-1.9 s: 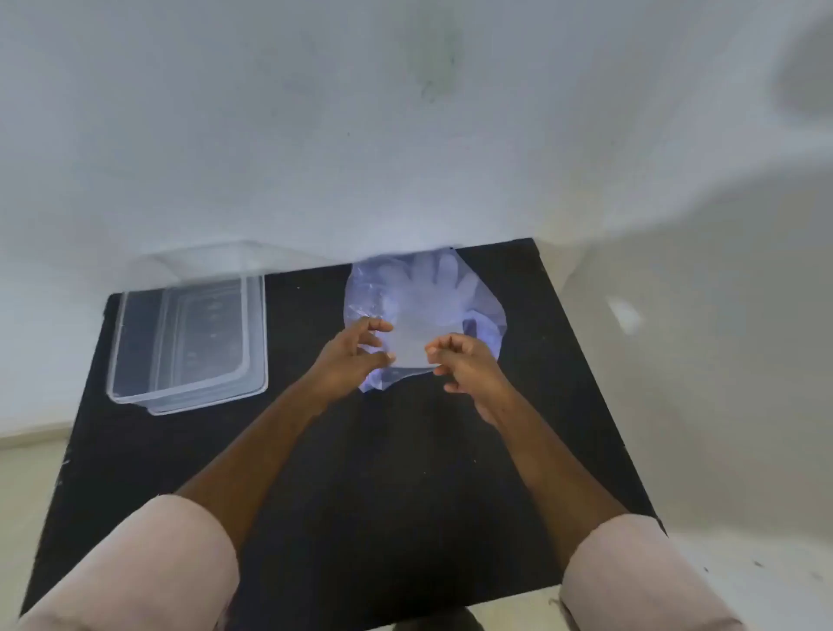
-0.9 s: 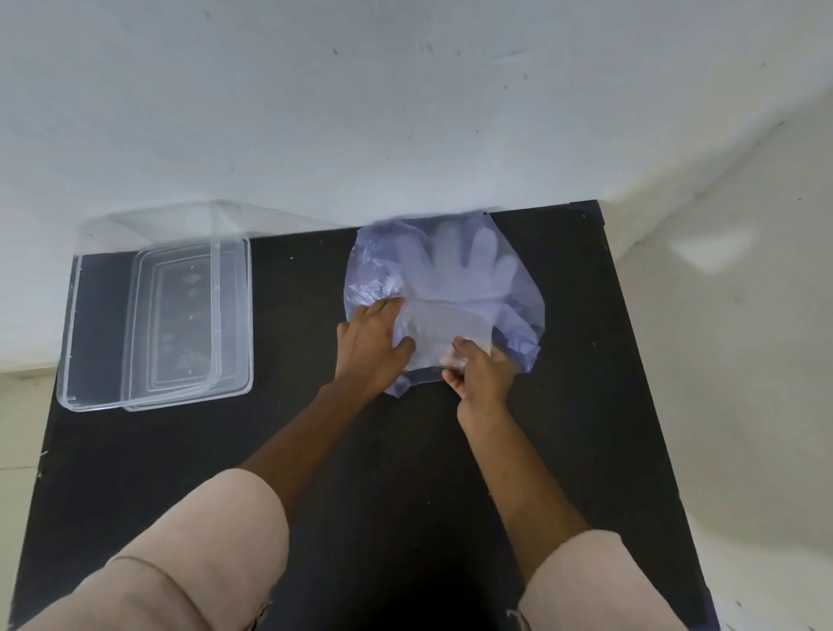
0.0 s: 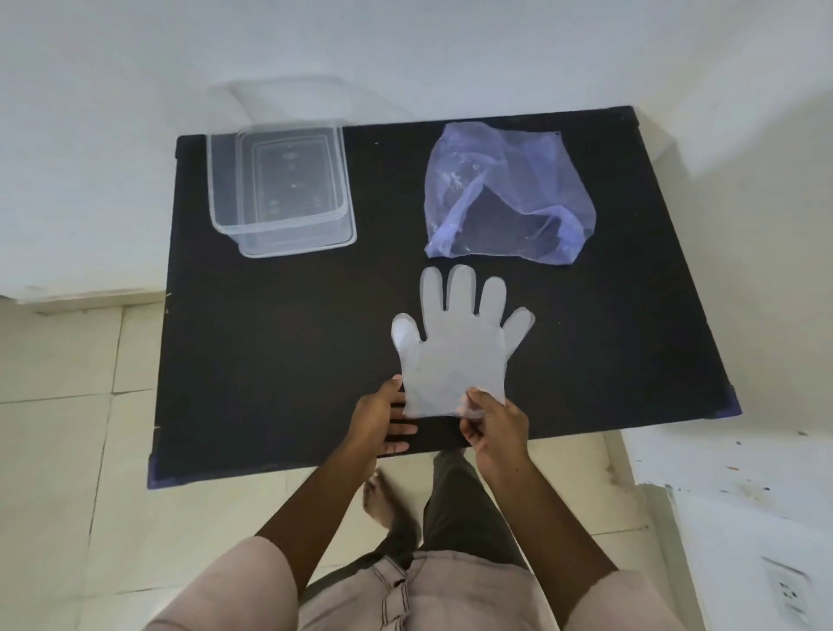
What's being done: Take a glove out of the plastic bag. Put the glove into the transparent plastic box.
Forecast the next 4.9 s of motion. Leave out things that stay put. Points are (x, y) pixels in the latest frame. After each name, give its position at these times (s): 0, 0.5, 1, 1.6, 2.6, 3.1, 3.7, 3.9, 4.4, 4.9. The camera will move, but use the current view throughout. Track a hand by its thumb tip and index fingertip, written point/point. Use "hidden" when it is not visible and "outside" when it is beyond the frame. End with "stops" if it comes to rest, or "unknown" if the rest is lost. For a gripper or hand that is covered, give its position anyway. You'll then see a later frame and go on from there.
clear disposable plastic glove: (459, 346) (412, 362) (410, 362) (413, 359) (413, 360) (421, 357) (443, 318) (448, 331) (483, 301) (490, 244)
clear disposable plastic glove: (459, 349) (423, 359) stops
left hand: (398, 382)/(411, 402) (359, 401)/(368, 416) (349, 411)/(368, 425) (367, 419)/(368, 428) (396, 475)/(376, 420) (393, 477)/(378, 414) (386, 455)/(383, 413) (390, 346)/(382, 309) (492, 215)/(490, 207) (494, 152)/(485, 164)
right hand: (465, 389)/(472, 391) (417, 416)/(424, 397) (366, 425)/(386, 415) (385, 402)/(394, 408) (402, 391)/(408, 399) (438, 323)/(445, 341) (473, 240)/(485, 263) (474, 266)/(480, 284) (498, 180)/(516, 194) (544, 204)/(542, 209)

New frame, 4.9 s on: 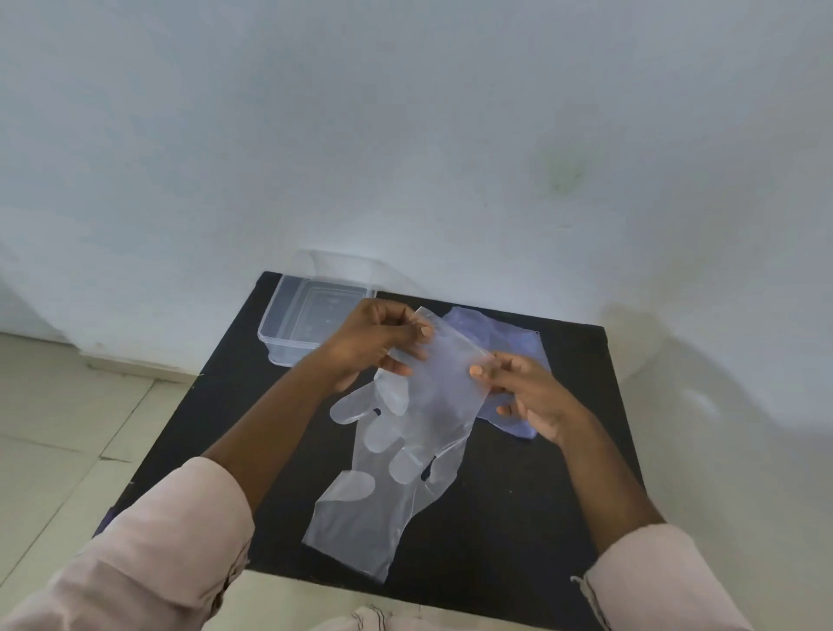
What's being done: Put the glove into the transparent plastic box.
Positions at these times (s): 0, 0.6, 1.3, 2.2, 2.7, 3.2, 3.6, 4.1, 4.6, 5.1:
clear disposable plastic glove: (429, 390) (419, 384) (333, 334) (310, 342) (336, 333) (330, 307) (328, 291) (317, 199) (327, 290) (326, 306)
left hand: (433, 333)/(429, 338) (352, 347)/(353, 350) (278, 324)/(282, 329) (248, 278)/(256, 283) (290, 270)/(305, 270) (304, 247)/(309, 251) (298, 223)/(306, 232) (279, 161)/(289, 172) (297, 297)/(298, 313) (296, 318)/(295, 328)
right hand: (470, 373)/(474, 377) (430, 331)/(429, 337) (342, 323)/(351, 327) (322, 293)/(317, 301) (359, 269)/(354, 275) (347, 254)/(345, 254) (349, 229)/(342, 234) (337, 170)/(325, 169) (337, 308)/(338, 314) (332, 333)/(336, 330)

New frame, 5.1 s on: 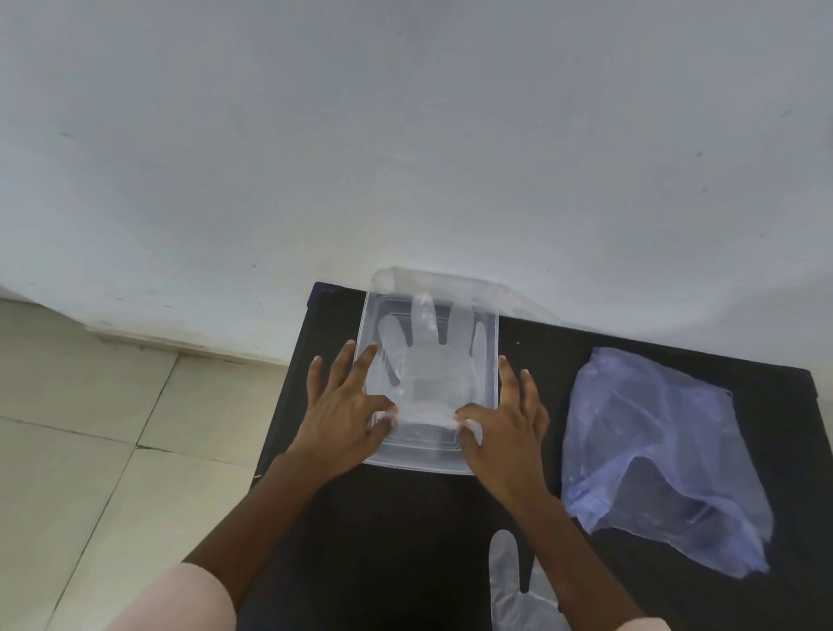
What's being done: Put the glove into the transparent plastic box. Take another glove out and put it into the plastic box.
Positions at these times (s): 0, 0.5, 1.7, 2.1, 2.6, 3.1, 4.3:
clear disposable plastic glove: (431, 367) (425, 394) stops
clear disposable plastic glove: (523, 601) (523, 601) (523, 601) (517, 599) (515, 595) (537, 608) (561, 619)
left hand: (403, 417)/(393, 415) (404, 439)/(398, 407) (527, 630)/(543, 627) outside outside outside outside
right hand: (453, 430)/(459, 425) (450, 446)/(462, 425) outside outside outside outside outside

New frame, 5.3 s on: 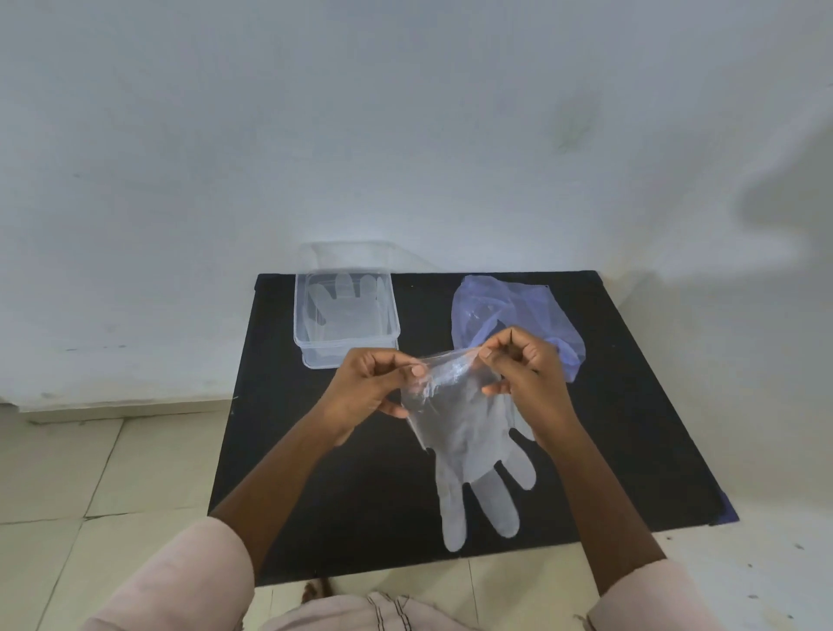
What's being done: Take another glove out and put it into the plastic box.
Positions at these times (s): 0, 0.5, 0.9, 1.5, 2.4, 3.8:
clear disposable plastic glove: (469, 427) (364, 376) (338, 321) (332, 194) (339, 280) (346, 296)
left hand: (424, 372)/(429, 372) (348, 311)/(353, 320) (318, 263)/(326, 275) (302, 161)/(311, 161) (329, 313)/(325, 324) (339, 325)/(340, 331)
right hand: (487, 350)/(485, 353) (414, 320)/(412, 325) (370, 281)/(369, 283) (359, 159)/(348, 160) (367, 316)/(367, 315) (371, 326)/(373, 329)

